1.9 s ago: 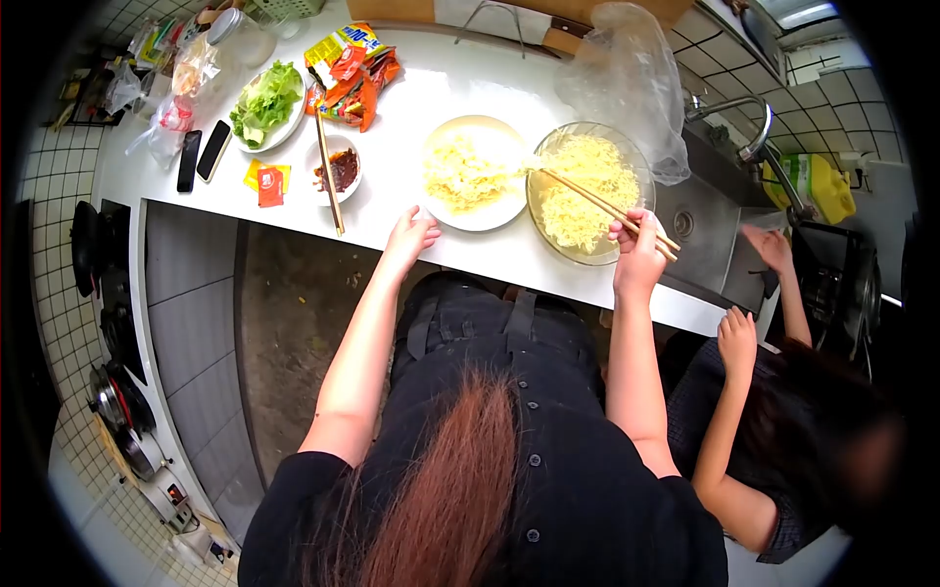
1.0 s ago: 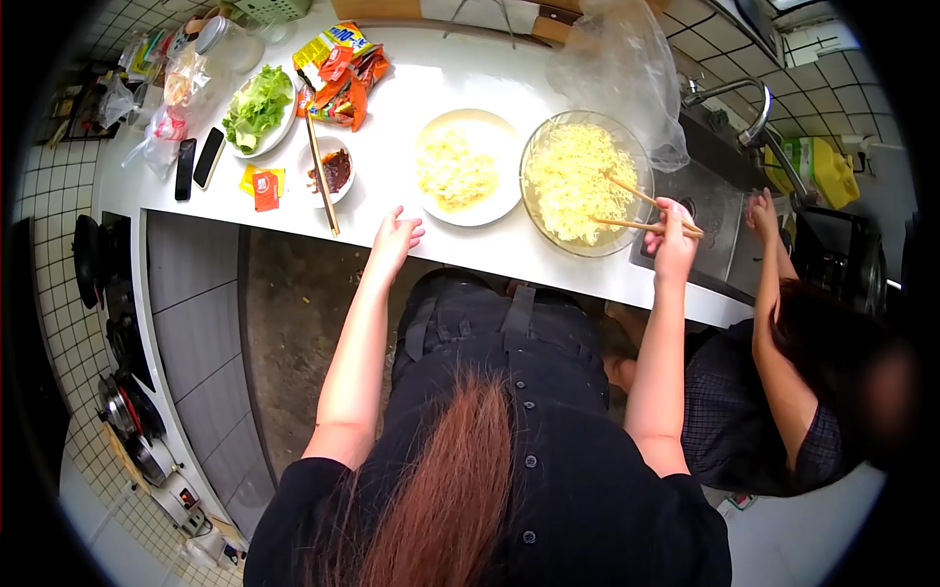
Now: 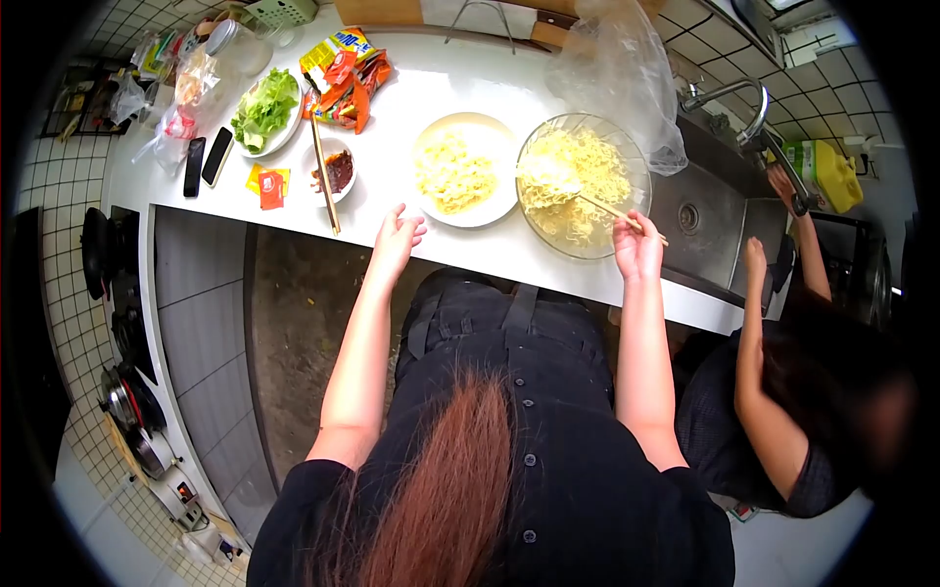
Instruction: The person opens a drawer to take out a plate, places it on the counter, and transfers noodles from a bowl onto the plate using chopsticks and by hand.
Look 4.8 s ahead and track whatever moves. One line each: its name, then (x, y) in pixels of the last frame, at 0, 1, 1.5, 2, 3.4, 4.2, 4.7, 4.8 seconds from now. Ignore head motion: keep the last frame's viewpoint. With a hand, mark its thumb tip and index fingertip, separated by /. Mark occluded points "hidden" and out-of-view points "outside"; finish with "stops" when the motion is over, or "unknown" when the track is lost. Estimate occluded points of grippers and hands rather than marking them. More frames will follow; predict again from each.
pair of wooden chopsticks: (617, 214) (682, 204) (688, 207) (629, 188) (580, 193) (481, 195) (538, 210) (532, 200)
cooked yellow instant noodles: (555, 179) (614, 164) (617, 160) (564, 157) (481, 163) (451, 170) (458, 167) (458, 167)
left hand: (412, 218)/(402, 206) (417, 211)/(412, 197) (414, 209)/(410, 196) (410, 214)/(407, 201) (409, 201)/(404, 180) (398, 200)/(396, 180) stops
right hand: (639, 212)/(632, 214) (715, 230)/(711, 228) (720, 231)/(715, 231) (674, 202)/(663, 201) (609, 190)/(591, 190) (500, 190)/(485, 194) (565, 214)/(545, 215) (545, 202)/(536, 201)

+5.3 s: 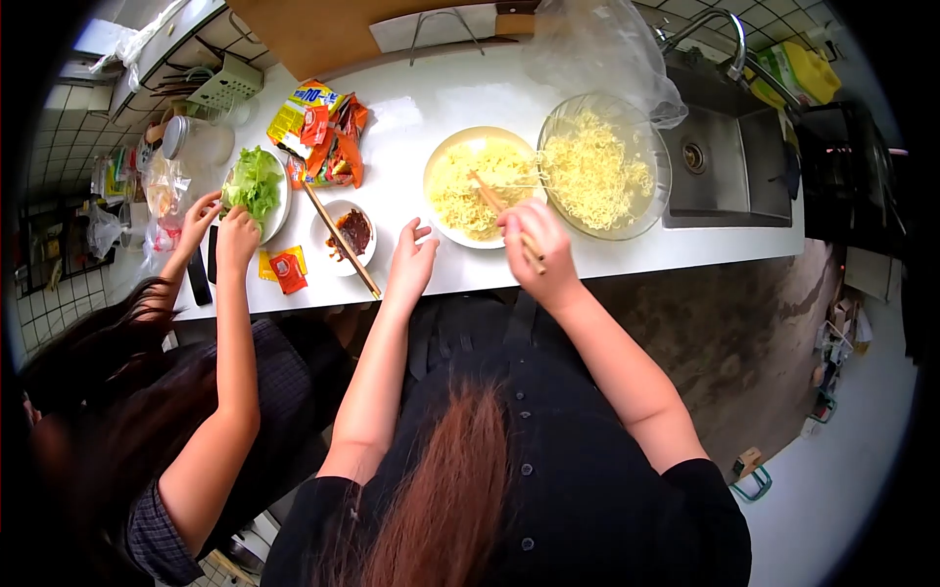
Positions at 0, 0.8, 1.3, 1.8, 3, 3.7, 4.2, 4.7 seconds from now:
pair of wooden chopsticks: (507, 220) (546, 195) (474, 200) (665, 199) (651, 206) (655, 199) (511, 228) (658, 192)
cooked yellow instant noodles: (485, 188) (489, 185) (491, 179) (487, 188) (577, 158) (574, 146) (492, 184) (486, 188)
left hand: (431, 242)/(415, 219) (437, 241)/(421, 217) (428, 241)/(413, 220) (433, 237)/(417, 217) (434, 237)/(419, 216) (434, 241)/(422, 222) (424, 243)/(414, 226) (418, 238)/(415, 245)
right hand: (515, 220)/(509, 225) (541, 209)/(541, 205) (465, 229)/(469, 217) (702, 195)/(679, 195) (677, 213)/(669, 212) (684, 207)/(674, 205) (515, 221)/(508, 227) (689, 181)/(668, 183)

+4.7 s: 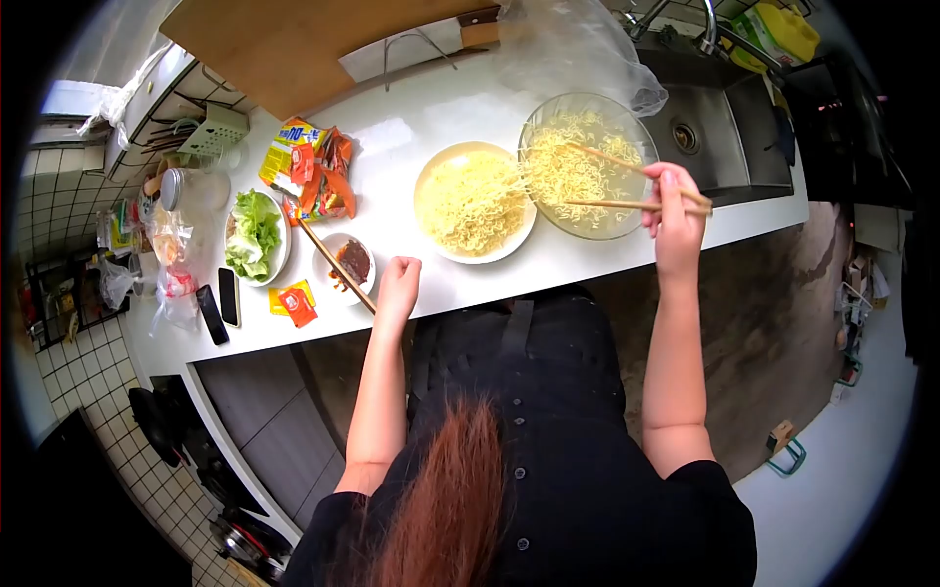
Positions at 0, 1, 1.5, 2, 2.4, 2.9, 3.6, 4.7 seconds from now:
pair of wooden chopsticks: (637, 188) (613, 191) (495, 242) (552, 233) (473, 258) (505, 206) (508, 219) (658, 156)
cooked yellow instant noodles: (474, 203) (519, 172) (475, 202) (476, 204) (471, 202) (466, 207) (468, 202) (476, 199)
left hand: (415, 261)/(413, 268) (418, 257)/(423, 264) (417, 261)/(421, 268) (413, 270)/(417, 278) (413, 274)/(416, 279) (417, 252)/(411, 240) (428, 228)/(417, 201) (502, 242)/(495, 225)
right hand: (668, 171)/(647, 176) (649, 186)/(635, 187) (498, 238)/(490, 237) (563, 238)/(553, 236) (474, 266)/(470, 256) (514, 202)/(508, 205) (511, 213)/(506, 214) (665, 140)/(651, 144)

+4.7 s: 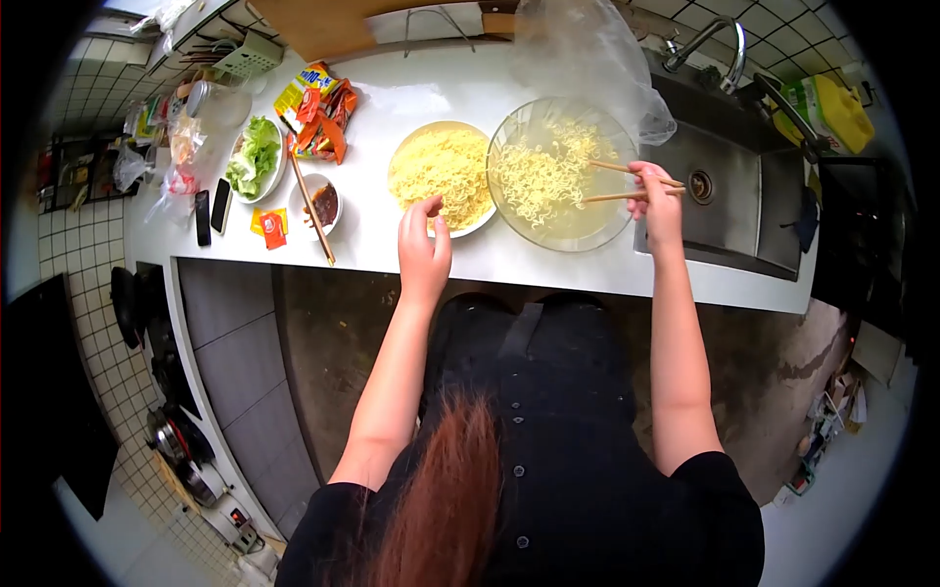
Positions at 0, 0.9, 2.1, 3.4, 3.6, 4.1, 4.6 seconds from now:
pair of wooden chopsticks: (634, 182) (592, 149) (590, 169) (536, 189) (492, 193) (649, 205) (594, 225)
left hand: (439, 219)/(438, 202) (456, 237)/(453, 222) (442, 202)/(437, 187) (444, 165)/(440, 163) (409, 178)/(404, 170) (461, 200)/(457, 187) (481, 205)/(476, 186)
right hand: (647, 168)/(632, 168) (646, 141)/(631, 144) (602, 161)/(588, 159) (585, 191)/(566, 187) (531, 185)/(510, 185) (670, 198)/(655, 196) (614, 215)/(597, 211)

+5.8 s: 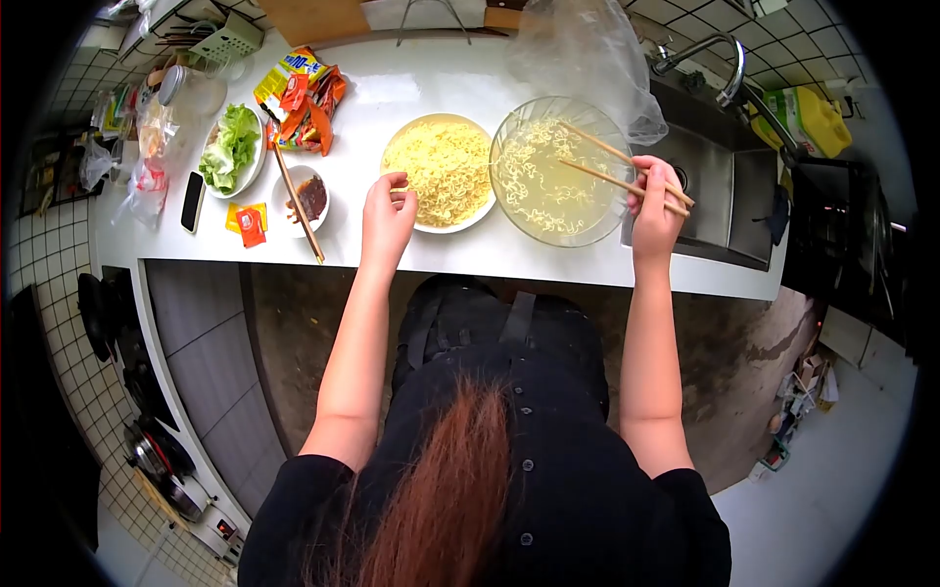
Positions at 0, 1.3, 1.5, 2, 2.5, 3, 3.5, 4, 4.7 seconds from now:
pair of wooden chopsticks: (626, 170) (579, 192) (615, 194) (578, 188) (599, 197) (582, 196) (601, 176) (597, 180) (553, 176)
left hand: (411, 192)/(403, 177) (401, 180)/(393, 161) (416, 187)/(411, 169) (439, 192)/(431, 170) (471, 203)/(469, 184) (473, 202)/(471, 181) (410, 189)/(404, 170) (413, 199)/(410, 181) (409, 198)/(405, 180)
right hand: (655, 167)/(636, 166) (614, 179)/(589, 182) (644, 181)/(624, 183) (614, 178)/(594, 182) (625, 185)/(606, 189) (618, 186)/(597, 191) (644, 172)/(618, 171) (618, 174)/(601, 173) (591, 168)/(574, 172)

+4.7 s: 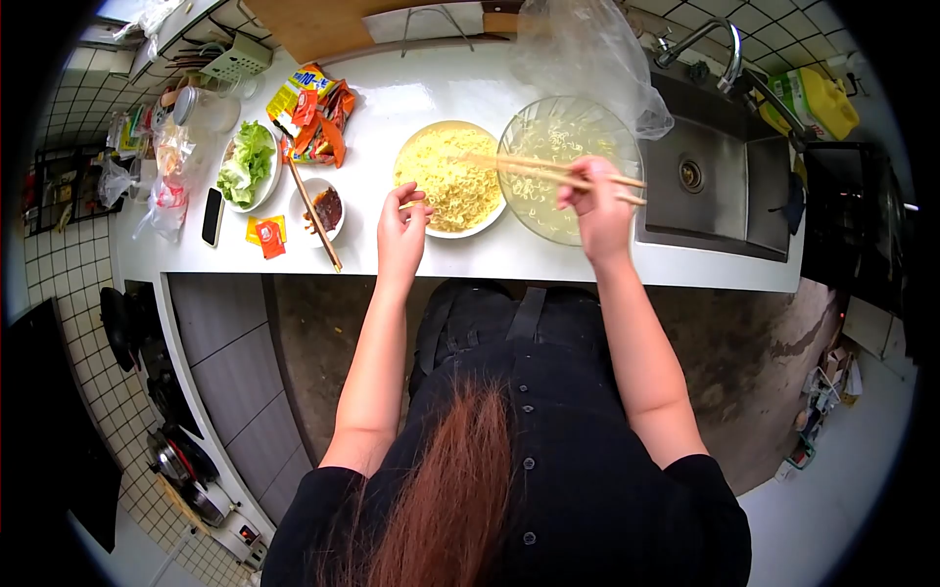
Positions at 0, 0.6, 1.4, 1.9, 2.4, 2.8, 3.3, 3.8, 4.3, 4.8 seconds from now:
pair of wooden chopsticks: (555, 175) (635, 172) (549, 176) (676, 174) (600, 195) (590, 165) (624, 180) (621, 162) (610, 146) (572, 175)
left hand: (419, 204)/(415, 187) (436, 209)/(433, 194) (434, 205)/(437, 195) (442, 215)/(446, 208) (459, 221)/(462, 214) (445, 219)/(450, 211) (432, 221)/(435, 213) (429, 200)/(431, 191) (419, 205)/(423, 198) (411, 204)/(413, 195)
right hand: (592, 164)/(575, 169) (646, 158)/(630, 160) (602, 162)/(583, 168) (696, 156)/(679, 164) (634, 179)/(619, 186) (648, 160)/(628, 163) (670, 175)/(648, 176) (652, 163)/(639, 159) (656, 154)/(644, 153) (604, 162)/(584, 169)

